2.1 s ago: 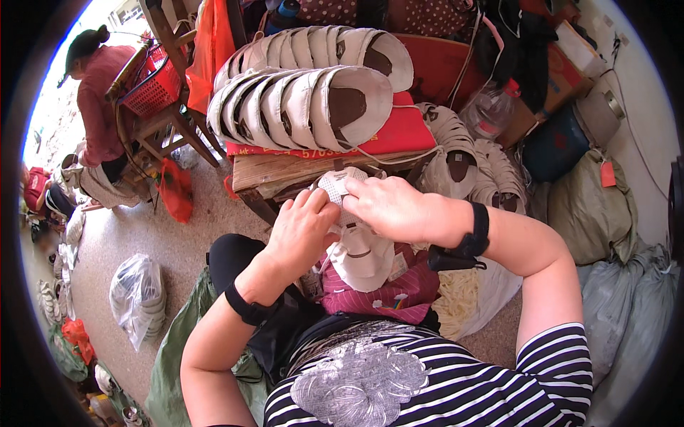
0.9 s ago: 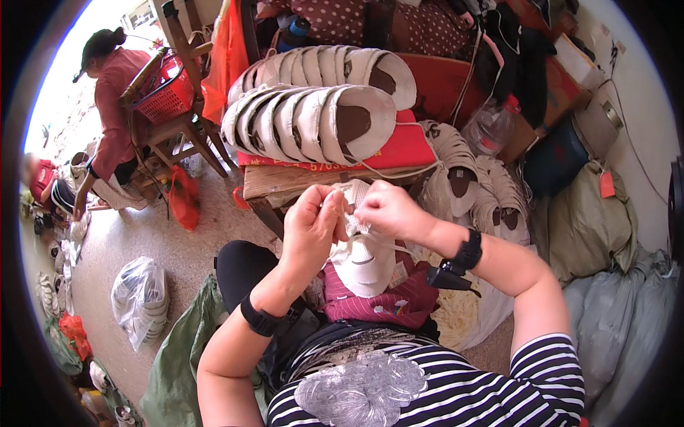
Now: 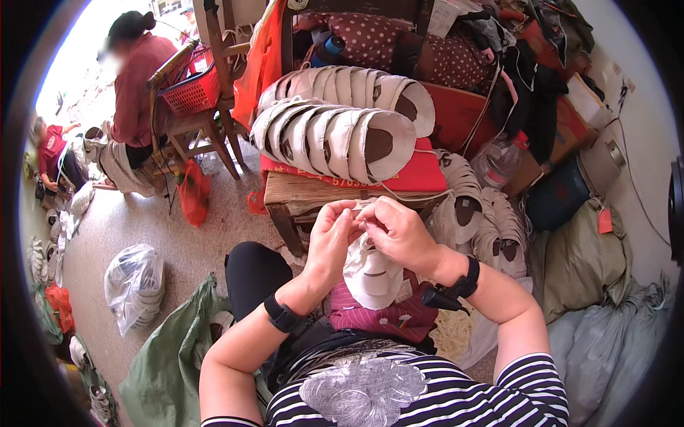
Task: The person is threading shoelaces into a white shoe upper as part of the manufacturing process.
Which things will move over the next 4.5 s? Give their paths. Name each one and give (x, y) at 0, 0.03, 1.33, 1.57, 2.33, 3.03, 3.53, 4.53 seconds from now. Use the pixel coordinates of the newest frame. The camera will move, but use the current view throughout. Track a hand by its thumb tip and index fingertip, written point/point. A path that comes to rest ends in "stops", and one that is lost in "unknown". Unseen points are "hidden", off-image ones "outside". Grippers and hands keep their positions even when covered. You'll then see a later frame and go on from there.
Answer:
white shoe upper: (371, 262) (371, 262) (370, 251) (370, 251) (370, 252) (370, 245) (370, 251) (370, 251)
white shoelace: (359, 217) (360, 217) (357, 247) (360, 247) (360, 242) (347, 168) (315, 177) (369, 242)
left hand: (346, 209)/(352, 203) (347, 210)/(353, 205) (347, 257)/(338, 262) (353, 251)/(355, 254) (341, 242)/(348, 266) (273, 47)/(282, 104) (218, 111)/(240, 122) (313, 221)/(326, 225)
right hand: (368, 226)/(364, 217) (368, 227)/(365, 219) (383, 250)/(385, 244) (389, 254)/(390, 247) (406, 258)/(406, 253) (377, 296)/(379, 287) (376, 200)/(367, 206) (411, 234)/(406, 239)

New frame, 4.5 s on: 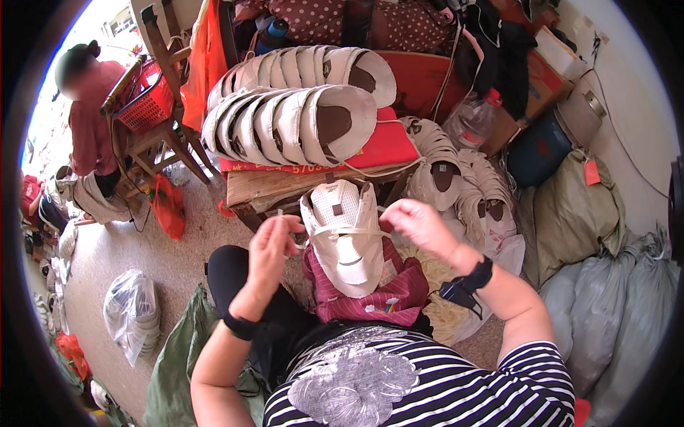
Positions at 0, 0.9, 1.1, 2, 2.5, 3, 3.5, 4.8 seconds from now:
white shoelace: (344, 231) (341, 232) (344, 232) (330, 224) (354, 135) (346, 217) (350, 206) (297, 188)
left hand: (282, 219)/(296, 220) (321, 237)/(315, 234) (316, 236)/(318, 223) (327, 164)/(332, 173) (316, 143)/(322, 210) (295, 137)/(316, 182) (289, 126)/(318, 189) (222, 148)/(254, 151)
right hand: (389, 215)/(384, 221) (370, 220)/(366, 206) (371, 225)/(360, 212) (333, 197)/(333, 215) (414, 70)/(400, 35) (366, 234)/(370, 226) (362, 214)/(361, 213) (327, 212)/(325, 224)

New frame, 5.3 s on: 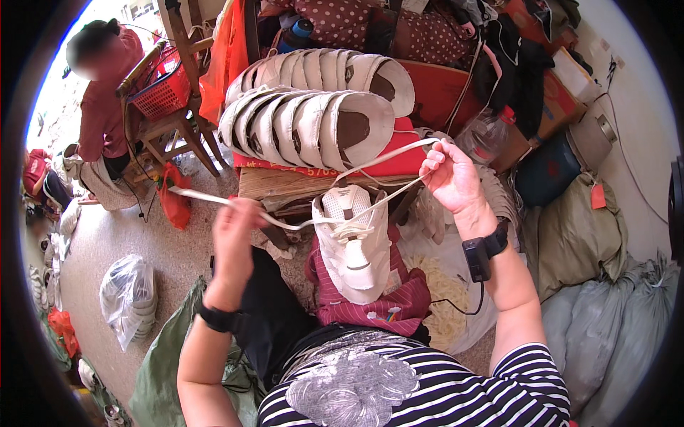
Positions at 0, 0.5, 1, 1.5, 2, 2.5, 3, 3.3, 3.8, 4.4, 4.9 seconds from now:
white shoelace: (356, 216) (346, 226) (345, 227) (368, 227) (374, 217) (347, 229) (350, 230) (350, 231) (341, 237) (348, 238) (348, 234)
left hand: (245, 206)/(251, 206) (332, 243)/(328, 232) (334, 243)/(329, 237) (330, 244)/(327, 236) (320, 237)/(314, 232) (147, 214)/(148, 217) (228, 211)/(241, 208) (310, 225)/(322, 236) (320, 234)/(325, 249) (319, 238)/(324, 223) (332, 225)/(324, 224)
right hand: (444, 141)/(440, 147) (369, 238)/(368, 223) (361, 238)/(374, 237) (407, 173)/(402, 187) (464, 149)/(460, 158) (510, 160)/(506, 160) (444, 199)/(437, 202) (381, 229)/(381, 239) (372, 234)/(378, 229) (383, 226)/(369, 208) (365, 221)/(370, 217)

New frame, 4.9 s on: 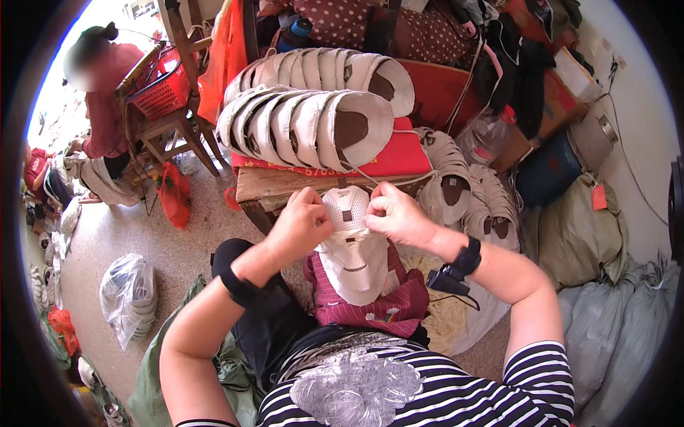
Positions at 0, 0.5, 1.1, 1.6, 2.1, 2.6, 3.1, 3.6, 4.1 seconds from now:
white shoelace: (349, 235) (330, 240) (329, 241) (340, 233) (339, 230) (331, 210) (341, 217) (359, 220) (365, 215)
left hand: (334, 226)/(326, 224) (296, 191)/(308, 192) (295, 222)/(301, 218) (319, 233)/(316, 229) (323, 236)/(318, 231) (334, 225)/(328, 219) (335, 221)/(334, 216) (336, 237)/(331, 224) (328, 241)/(321, 243)
right hand: (366, 222)/(371, 218) (364, 211)/(363, 207) (353, 214)/(348, 202) (304, 189)/(302, 181) (341, 214)/(338, 208) (326, 182)/(335, 175) (363, 225)/(367, 217) (388, 194)/(393, 191) (415, 165)/(416, 175)

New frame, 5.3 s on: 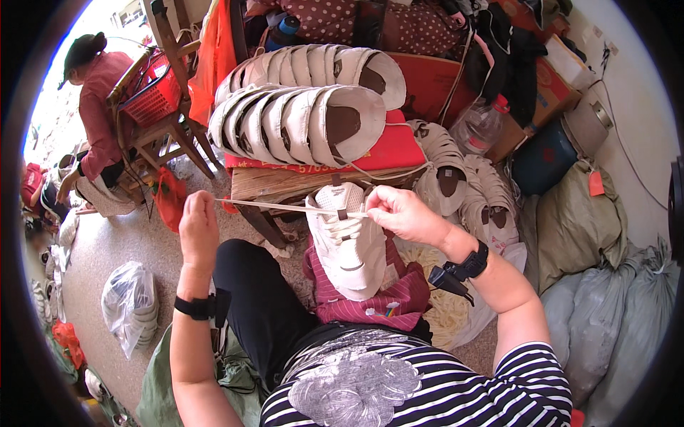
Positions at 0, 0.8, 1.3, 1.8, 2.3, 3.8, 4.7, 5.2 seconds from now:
white shoelace: (326, 212) (337, 218) (342, 216) (341, 219) (340, 224) (333, 208) (343, 217) (339, 220)
left hand: (212, 200)/(210, 196) (198, 233)/(199, 234) (206, 213)/(202, 198) (301, 214)/(306, 213) (311, 224)/(311, 231) (323, 153)/(331, 165) (288, 205)/(297, 210) (301, 220)/(304, 226)
right hand: (370, 212)/(371, 210) (419, 215)/(418, 215) (443, 197)/(438, 189) (376, 212)/(378, 213) (376, 209)/(383, 206) (329, 181)/(326, 195) (381, 198)/(377, 195) (370, 207)/(374, 196)

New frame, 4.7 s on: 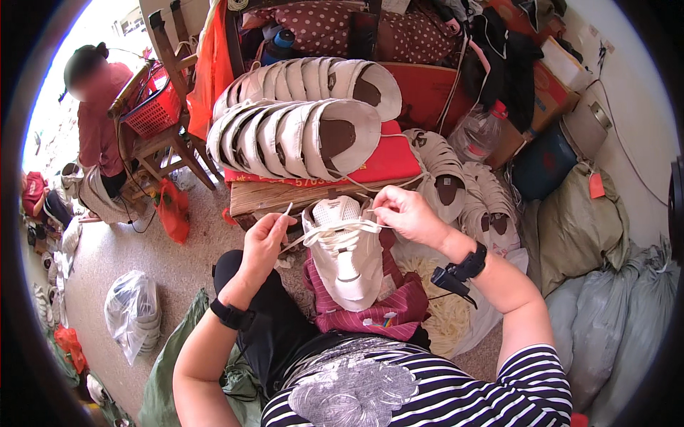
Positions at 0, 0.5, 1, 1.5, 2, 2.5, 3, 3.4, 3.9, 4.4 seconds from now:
white shoe upper: (346, 253) (346, 254) (346, 253) (345, 254) (348, 252) (416, 242) (462, 185) (409, 194) (414, 189) (409, 195)
white shoelace: (341, 228) (337, 231) (343, 229) (345, 226) (344, 221) (406, 274) hidden hidden hidden hidden
left hand: (285, 218)/(294, 223) (298, 232)/(301, 238) (308, 229)/(310, 215) (321, 218)/(315, 218) (313, 220)/(310, 207) (368, 228)/(377, 192) (345, 198)/(352, 188) (348, 201)/(350, 191) (368, 188)/(360, 176) (359, 201)/(354, 184)
right hand: (376, 209)/(372, 207) (366, 219)/(370, 208) (367, 219)/(370, 207) (359, 212)/(359, 213) (373, 194)/(357, 211) (476, 187)/(430, 198) (489, 174)/(433, 160) (389, 179)/(365, 191) (350, 218)/(362, 208) (364, 235)/(376, 229)

